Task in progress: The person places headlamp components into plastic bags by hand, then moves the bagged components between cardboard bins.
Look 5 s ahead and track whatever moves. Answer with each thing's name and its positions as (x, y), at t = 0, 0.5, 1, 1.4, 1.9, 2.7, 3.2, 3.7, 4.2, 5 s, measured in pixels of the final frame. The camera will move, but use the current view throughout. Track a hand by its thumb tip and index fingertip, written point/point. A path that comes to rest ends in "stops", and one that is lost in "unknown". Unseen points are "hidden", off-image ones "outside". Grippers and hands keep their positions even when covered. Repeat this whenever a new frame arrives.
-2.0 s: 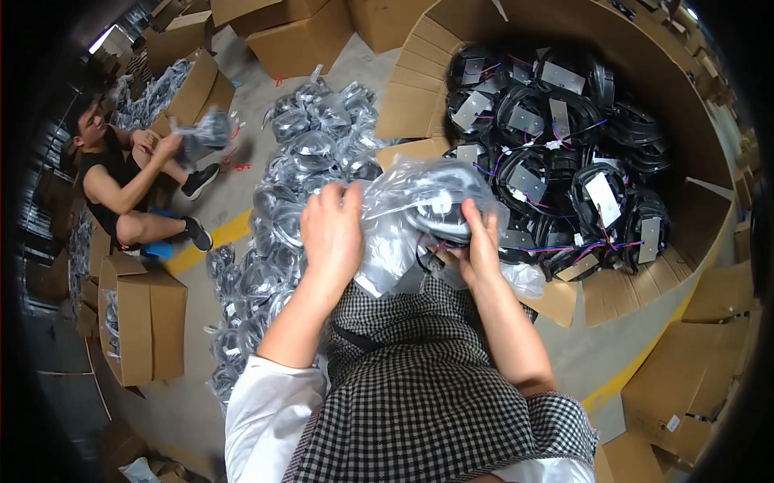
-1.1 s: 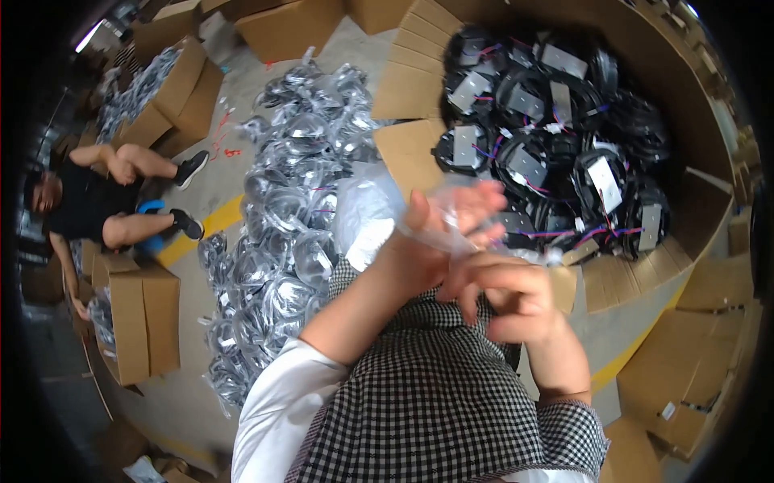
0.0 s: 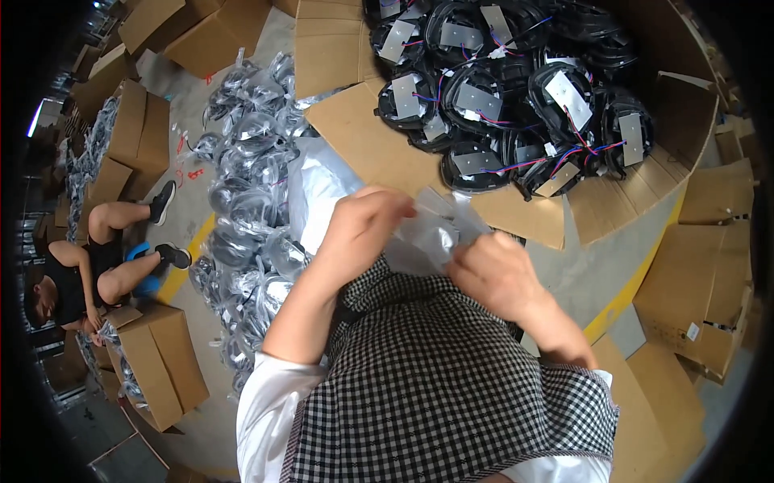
clear plastic bag: (433, 235) (434, 260) (426, 225) (448, 189) (484, 175) (381, 158) (386, 162) (420, 172) (389, 224) (225, 286)
black oval headlamp: (564, 99) (564, 99) (564, 99) (564, 99) (557, 104) (561, 165) (418, 148) (423, 170) (394, 249) (240, 286)
left hand: (400, 202)/(406, 216) (466, 233)/(451, 250) (319, 185)/(337, 188) (398, 144)/(395, 133) (478, 108)/(458, 109) (319, 118)/(310, 100) (324, 205)/(315, 191) (402, 181)/(420, 173) (380, 176)/(419, 165) (178, 257)/(185, 274)
right hand: (462, 275)/(462, 271) (444, 317)/(443, 307) (527, 219)/(536, 215) (524, 173)/(533, 137) (569, 138)/(593, 112) (615, 210)/(572, 162) (455, 141)/(470, 136) (502, 168)/(498, 101) (459, 239)/(443, 170) (347, 216)/(338, 207)

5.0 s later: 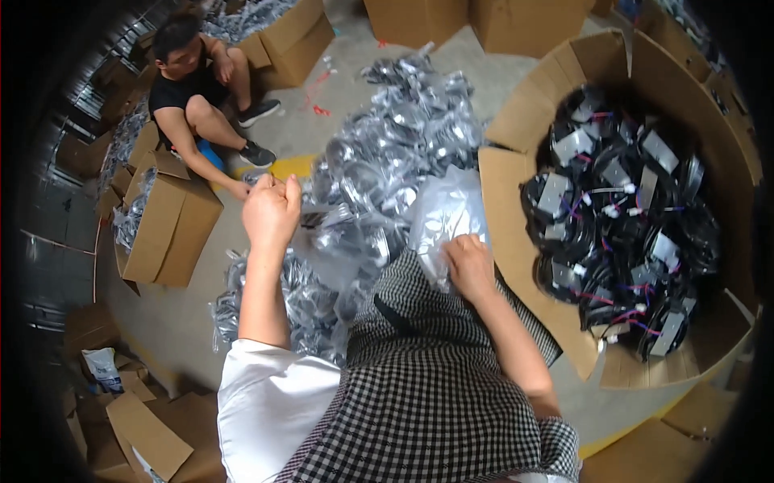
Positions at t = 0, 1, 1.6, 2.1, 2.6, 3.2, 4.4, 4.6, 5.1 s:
clear plastic bag: (450, 229) (508, 284) (519, 313) (550, 240) (523, 276) (486, 327) (526, 248) (556, 259) (526, 291)
black oval headlamp: (549, 197) (549, 197) (549, 197) (549, 197) (559, 211) (543, 355) (550, 260) (564, 261) (524, 294)
left hand: (299, 180)/(291, 196) (489, 268)/(501, 272) (510, 276)/(519, 264) (529, 203)/(528, 205) (555, 216)/(537, 195) (536, 293)/(542, 275) (468, 228)/(474, 218) (531, 251)/(539, 239) (541, 270)/(555, 282)
right hand: (452, 256)/(450, 244) (527, 335)/(542, 321) (535, 302)/(551, 270) (551, 237)/(566, 237) (621, 263)/(637, 251) (577, 361)/(576, 297) (583, 320)/(586, 315) (613, 283)/(615, 259) (528, 334)/(530, 323)

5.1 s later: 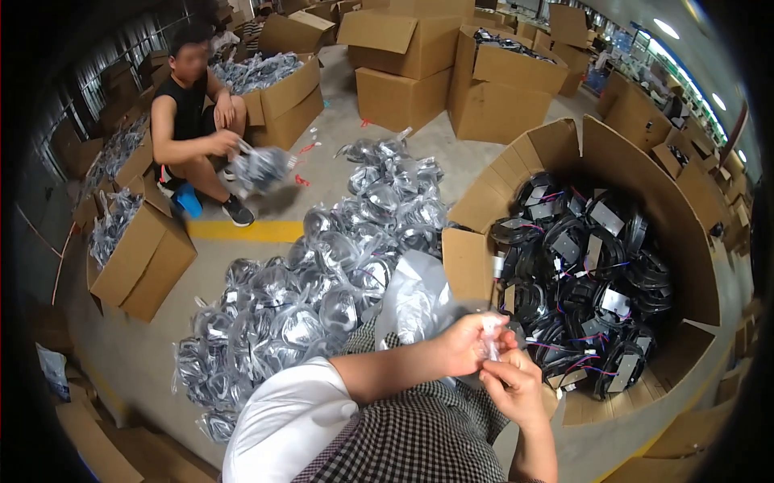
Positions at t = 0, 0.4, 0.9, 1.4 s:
clear plastic bag: (484, 338) (449, 351) hidden hidden
black oval headlamp: (481, 341) (448, 348) hidden hidden
left hand: (496, 320)/(509, 330) (408, 332)/(399, 332) (324, 276)/(316, 280) (387, 333)/(388, 335)
right hand: (487, 375)/(489, 364) (487, 385)/(481, 384) (421, 322)/(420, 309) (433, 301)/(431, 292)

